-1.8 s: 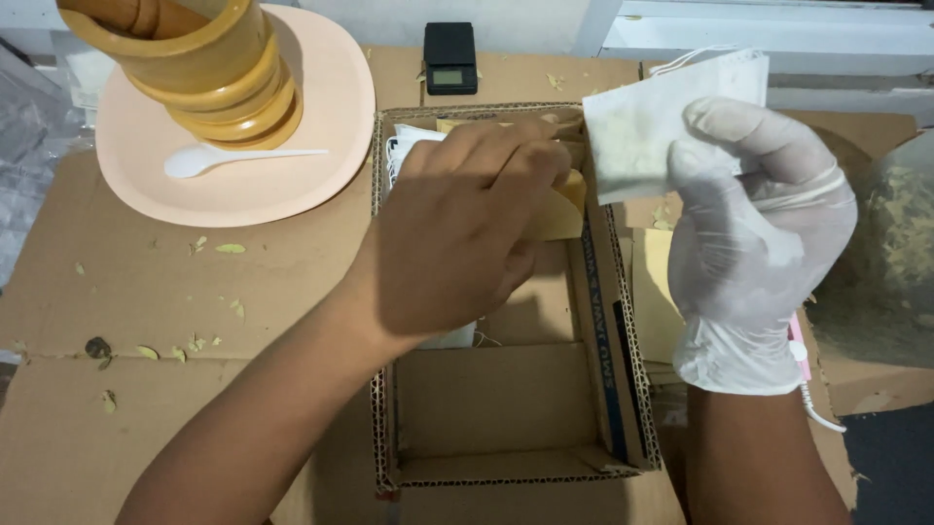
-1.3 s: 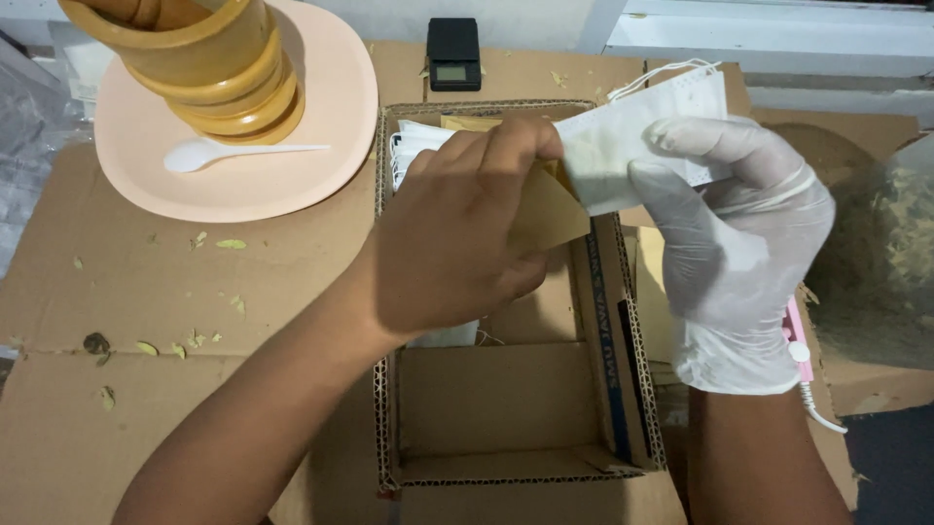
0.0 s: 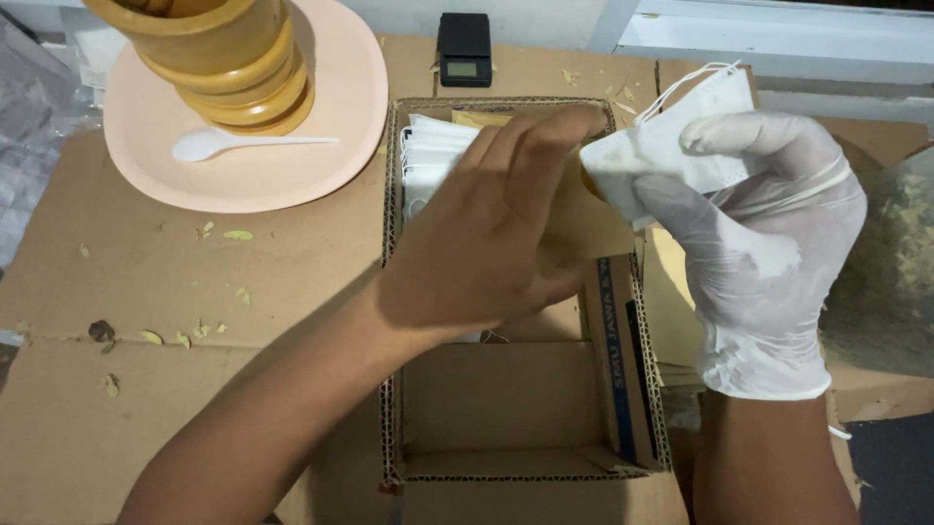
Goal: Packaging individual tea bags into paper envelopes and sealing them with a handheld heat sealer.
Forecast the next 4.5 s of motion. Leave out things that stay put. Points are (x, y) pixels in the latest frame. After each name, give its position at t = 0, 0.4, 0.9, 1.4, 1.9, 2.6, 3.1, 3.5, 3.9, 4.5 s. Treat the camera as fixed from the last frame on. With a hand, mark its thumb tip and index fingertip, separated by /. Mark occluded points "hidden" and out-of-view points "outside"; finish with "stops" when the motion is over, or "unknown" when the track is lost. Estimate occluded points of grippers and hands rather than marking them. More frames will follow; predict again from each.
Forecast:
white tea bag with string: (665, 152) (621, 161) (626, 167) (620, 146) (605, 177) (581, 175) (602, 185) (593, 179) (591, 194) (637, 139)
brown paper envelope: (584, 216) (562, 234) (565, 241) (569, 230) (576, 241) (554, 217) (562, 231) (555, 230) (556, 231) (564, 229)
left hand: (601, 265)/(596, 128) (556, 270)/(576, 131) (544, 293)/(579, 156) (565, 282)/(569, 183) (571, 277)/(587, 168) (511, 186)/(532, 169) (556, 203)/(577, 181) (562, 197)/(563, 175) (556, 238)/(548, 188) (543, 250)/(548, 202)
right hand: (649, 189)/(707, 153) (616, 190)/(646, 158) (609, 186)/(642, 155) (596, 184)/(609, 163) (601, 187)/(576, 200) (577, 212)/(555, 195) (579, 206)/(574, 220) (571, 199)/(567, 220) (554, 213)/(551, 232) (636, 167)/(676, 130)

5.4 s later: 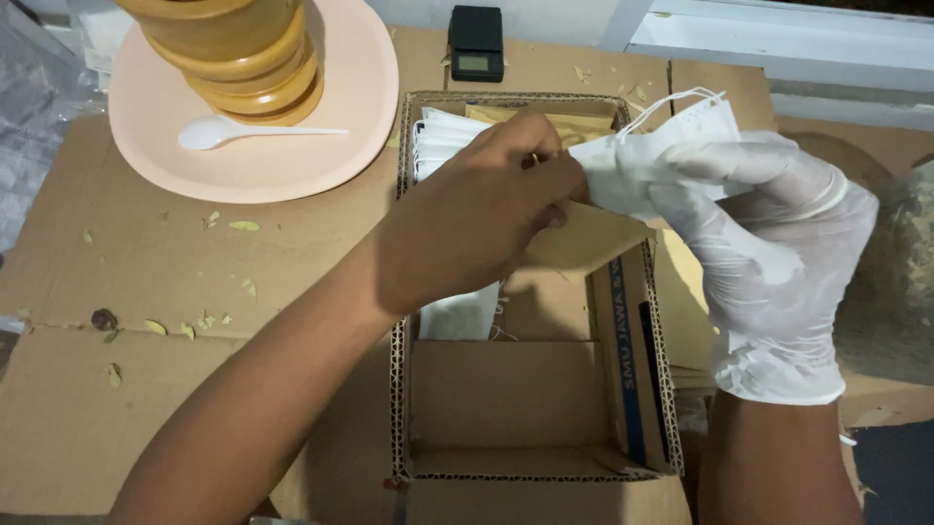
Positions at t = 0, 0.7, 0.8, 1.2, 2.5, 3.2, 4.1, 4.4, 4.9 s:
white tea bag with string: (654, 157) (653, 170) (658, 176) (676, 174) (661, 197) (635, 195) (626, 168) (639, 168) (674, 148)
brown paper envelope: (581, 236) (567, 221) (568, 221) (576, 215) (584, 212) (573, 220) (593, 211) (595, 211) (607, 195)
left hand: (559, 211)/(565, 201) (530, 183)/(535, 149) (536, 180)/(533, 149) (562, 175)/(539, 157) (564, 190)/(552, 179) (554, 183)/(535, 175) (577, 270)/(578, 123) (576, 273)/(583, 128) (583, 282)/(588, 123)
right hand: (658, 180)/(683, 166) (632, 201)/(700, 93) (635, 197)/(721, 79) (635, 188)/(770, 48) (638, 200)/(723, 68) (625, 195)/(671, 72) (610, 161)/(667, 61) (653, 111)/(631, 109) (633, 209)/(691, 40)

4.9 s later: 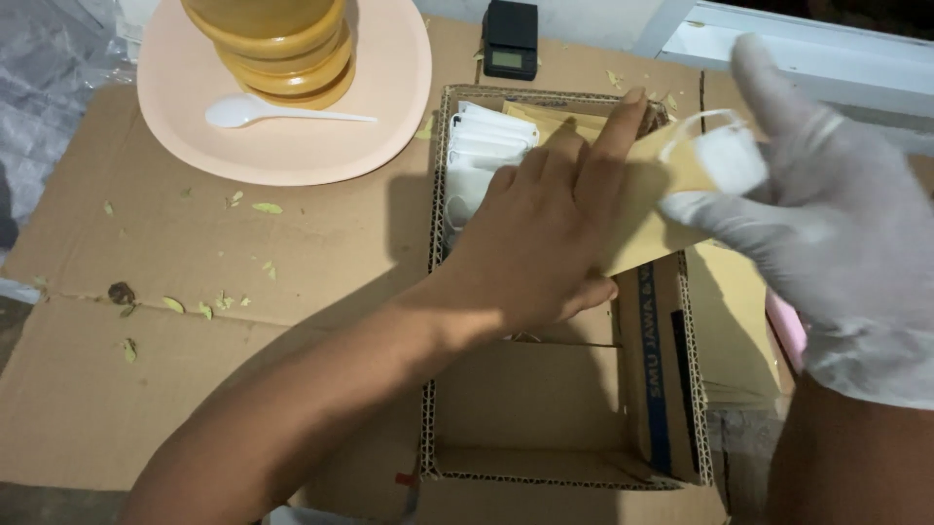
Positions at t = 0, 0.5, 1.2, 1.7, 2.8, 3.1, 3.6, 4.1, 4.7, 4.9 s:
white tea bag with string: (725, 157) (748, 175) hidden hidden hidden hidden hidden hidden hidden hidden
brown paper envelope: (649, 201) (668, 193) (651, 197) (646, 190) (584, 204) (583, 217) (590, 218) (574, 231) (574, 222) (572, 223)
left hand: (611, 287)/(640, 126) (597, 268)/(643, 140) (599, 212)/(604, 128) (574, 271)/(569, 83) (552, 256)/(567, 134) (532, 190)/(556, 199) (549, 211)/(569, 200) (541, 216)/(558, 195) (534, 211)/(561, 184) (534, 208)/(565, 183)
right hand: (677, 216)/(752, 49) (702, 220)/(723, 63) (681, 212)/(726, 54) (693, 183)/(758, 34) (617, 211)/(640, 73) (609, 224)/(612, 82) (604, 223)/(600, 89) (596, 220)/(585, 94) (593, 218)/(598, 97) (594, 218)/(591, 101)

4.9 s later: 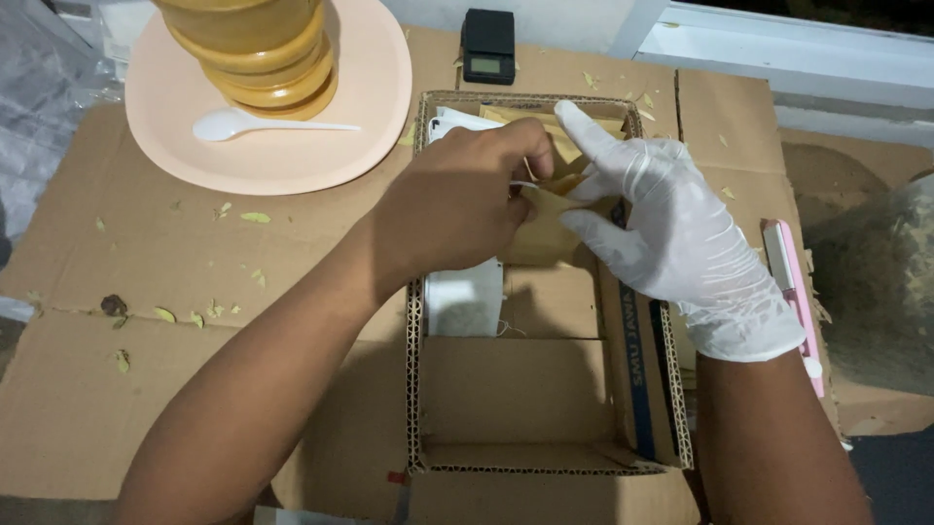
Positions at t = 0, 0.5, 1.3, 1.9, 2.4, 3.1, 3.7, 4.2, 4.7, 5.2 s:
brown paper envelope: (549, 222) (550, 216) (554, 215) (555, 214) (552, 221) (561, 220) (566, 215) stops
left hand: (512, 209)/(540, 183) (518, 195)/(541, 168) (512, 203)/(535, 164) (510, 188)/(516, 163) (536, 184)/(548, 173) (553, 197)/(612, 110) (545, 197)/(549, 179) (540, 225)/(520, 226) (539, 206)/(524, 211) (551, 190)/(550, 161)
right hand: (569, 216)/(559, 104) (558, 211)/(566, 88) (564, 219)/(577, 101) (586, 179)/(661, 48) (571, 208)/(587, 106) (579, 198)/(585, 100) (590, 194)/(603, 96) (586, 200)/(586, 119) (589, 189)/(587, 111) (599, 194)/(610, 121)

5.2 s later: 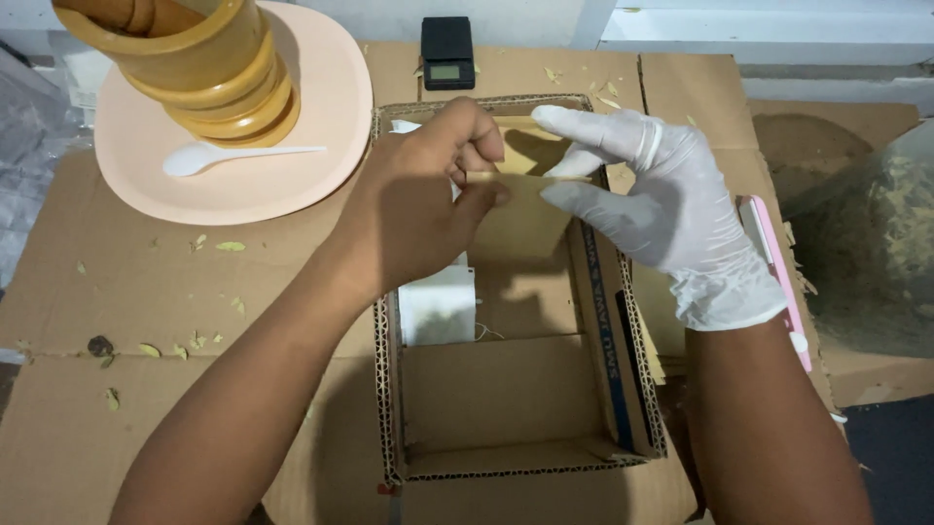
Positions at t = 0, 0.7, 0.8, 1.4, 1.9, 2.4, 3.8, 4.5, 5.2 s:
brown paper envelope: (520, 216) (523, 217) (523, 214) (515, 182) (523, 159) (523, 159) hidden (509, 196) (518, 188)
pink handheld heat sealer: (775, 271) (775, 271) (775, 271) (775, 271) (775, 271) hidden (743, 179) (573, 118) (575, 132)
left hand: (499, 189)/(490, 162) (507, 201)/(491, 157) (502, 202)/(490, 158) (489, 188)/(477, 132) (477, 181)/(487, 108) (612, 266)/(669, 208) (680, 196)/(709, 71) (465, 148)/(466, 140) (467, 151)/(487, 171)
right hand: (548, 188)/(544, 115) (553, 191)/(563, 114) (554, 185)/(567, 111) (559, 173)/(559, 130) (554, 196)/(550, 153) (674, 272)/(678, 195) (728, 238)/(787, 160) (588, 158)/(583, 88) (596, 170)/(611, 88)

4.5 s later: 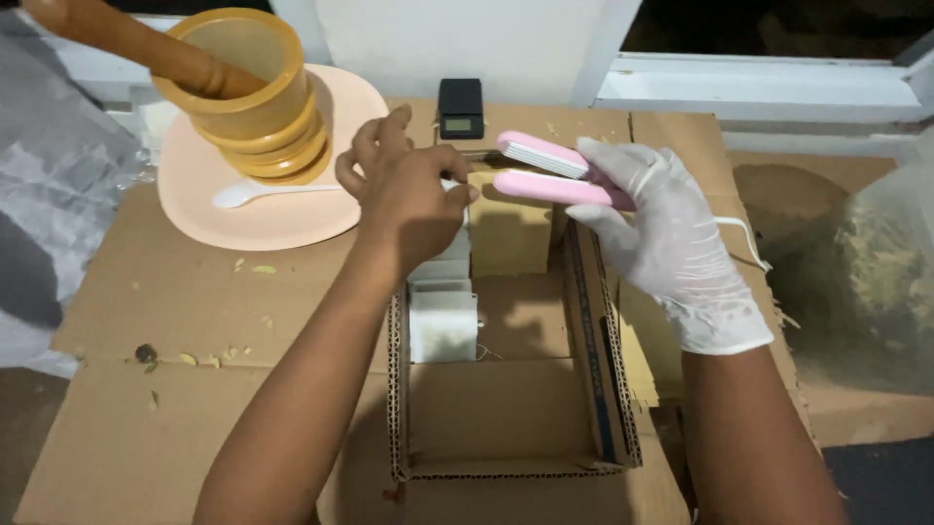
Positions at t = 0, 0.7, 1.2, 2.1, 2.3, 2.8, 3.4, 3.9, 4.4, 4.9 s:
pink handheld heat sealer: (562, 172) (563, 184) (569, 194) (563, 204) (552, 206) (546, 188) (540, 191) stops
left hand: (472, 192)/(474, 185) (474, 195)/(490, 212) (486, 200)/(491, 216) (488, 227)/(475, 227) (491, 226)/(486, 223) (497, 213)/(495, 204) (510, 219)/(495, 185) (514, 213)/(497, 190) (499, 218)/(492, 198) (499, 217)/(489, 203)
right hand: (573, 205)/(571, 148) (581, 214)/(592, 150) (583, 223)/(593, 156) (570, 225)/(570, 179) (561, 226)/(562, 177) (559, 212)/(560, 168) (545, 206)/(541, 169) (527, 219)/(528, 167) (517, 213)/(512, 176) (512, 212)/(516, 188)

